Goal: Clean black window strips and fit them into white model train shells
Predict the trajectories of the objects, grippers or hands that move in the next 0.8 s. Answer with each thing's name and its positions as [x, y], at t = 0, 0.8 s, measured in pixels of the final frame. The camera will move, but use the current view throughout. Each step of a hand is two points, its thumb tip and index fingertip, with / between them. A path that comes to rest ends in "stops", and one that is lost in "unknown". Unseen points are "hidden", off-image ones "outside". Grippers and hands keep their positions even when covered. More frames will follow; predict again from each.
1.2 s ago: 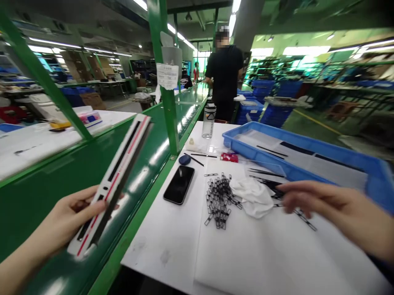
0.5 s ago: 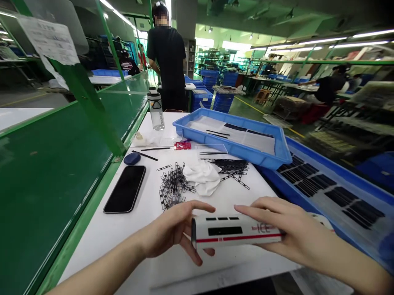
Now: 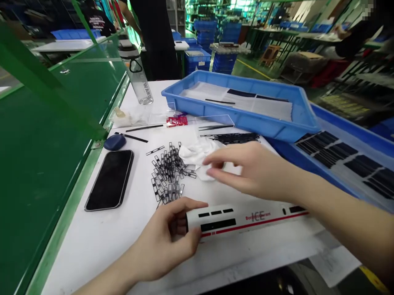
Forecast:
white model train shell with red stripe: [249, 219] [240, 227]
left hand: [204, 223]/[207, 208] [187, 237]/[206, 222]
right hand: [214, 170]/[208, 172] [285, 235]/[264, 199]

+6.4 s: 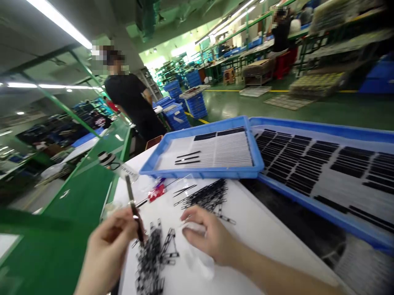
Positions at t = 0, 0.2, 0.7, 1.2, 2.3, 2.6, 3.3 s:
white cleaning cloth: [200, 258] [196, 271] outside outside outside outside outside
black window strip: hidden [140, 289] outside outside outside outside outside
right hand: [181, 232]/[182, 227] [178, 247]/[185, 242] outside outside/[161, 259] [161, 274]/[172, 275] outside outside

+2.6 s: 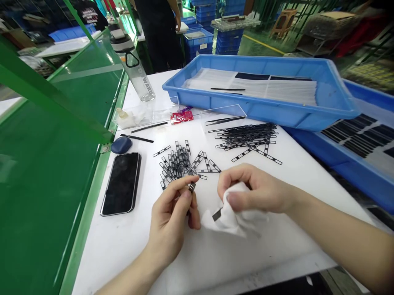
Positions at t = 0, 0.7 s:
white cleaning cloth: [235, 213] [217, 215]
left hand: [189, 189]/[197, 180] [194, 191]/[204, 186]
right hand: [224, 207]/[224, 204] [215, 198]/[207, 199]

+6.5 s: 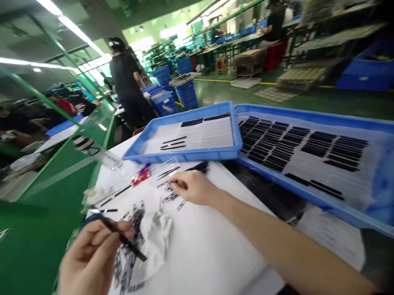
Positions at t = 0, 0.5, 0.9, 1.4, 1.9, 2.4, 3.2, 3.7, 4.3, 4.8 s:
white cleaning cloth: [155, 238] [156, 247] [169, 237] [156, 260] [162, 252] [165, 244] [144, 251] [148, 257] hidden hidden
black window strip: [122, 238] [128, 276] [139, 273] [148, 267] [154, 261] [155, 264] [149, 262] [143, 250] [126, 265] [108, 274]
left hand: [119, 239]/[109, 235] [129, 269]/[128, 260] [140, 261]/[139, 251] [155, 275]/[148, 256] [157, 282]/[151, 268] [161, 288]/[152, 265] [152, 266]/[144, 250] [137, 262]/[135, 241] [119, 259]/[125, 256] [93, 260]/[102, 256]
right hand: [173, 186]/[169, 187] [153, 256]/[149, 249] [156, 220]/[160, 220] [146, 268]/[140, 242] [147, 254]/[145, 217] [149, 240]/[149, 209] [144, 262]/[139, 261] [141, 281]/[134, 247] unknown

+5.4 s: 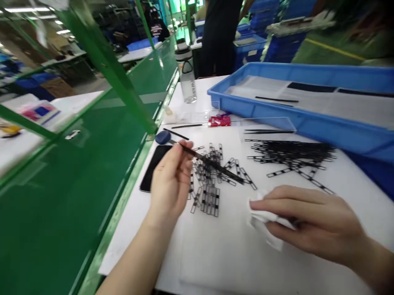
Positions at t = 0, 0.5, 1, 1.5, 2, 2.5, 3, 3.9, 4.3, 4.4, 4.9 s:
white cleaning cloth: [268, 223] [304, 186] [291, 198] [275, 200] [267, 198] [266, 193] [266, 195] [286, 172] [351, 173] [372, 168] [311, 190]
black window strip: [212, 164] [230, 206] [282, 226] [272, 203] [266, 195] [262, 191] [257, 186] [282, 211] [289, 234] [290, 233] [282, 218]
left hand: [183, 142]/[185, 144] [220, 159]/[219, 158] [274, 198]/[269, 213] [274, 198]/[269, 204] [253, 181]/[252, 176] [249, 180]/[245, 173] [242, 174]/[235, 165] [261, 192]/[263, 183] [256, 187]/[251, 176] [256, 187]/[252, 177] [255, 183]/[246, 174]
right hand: [267, 214]/[256, 210] [296, 178]/[291, 170] [284, 207]/[269, 178] [271, 215]/[256, 187] [269, 202]/[254, 183] [267, 198]/[256, 185] [272, 198]/[255, 186] [284, 169]/[283, 177] [326, 144]/[353, 172] [319, 149]/[349, 170] [292, 182]/[290, 182]

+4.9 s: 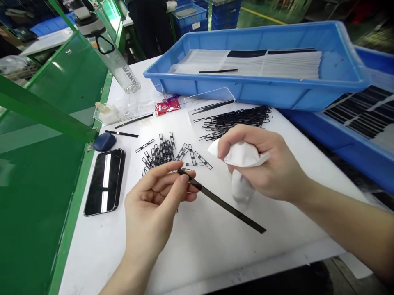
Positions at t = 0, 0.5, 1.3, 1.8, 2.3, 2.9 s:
white cleaning cloth: [240, 164] [217, 167] [209, 186] [211, 192] [212, 193] [215, 189]
black window strip: [222, 202] [216, 193] [214, 187] [188, 180] [167, 176] [157, 171]
left hand: [192, 173]/[184, 166] [181, 168]/[172, 162] [187, 174]/[182, 165] [160, 165]/[153, 158] [132, 159]/[121, 153] [116, 156]/[105, 152]
right hand: [228, 160]/[219, 163] [208, 168]/[196, 155] [196, 184]/[197, 190] [195, 192]/[202, 198] [199, 199]/[198, 197] [201, 189]/[197, 188]

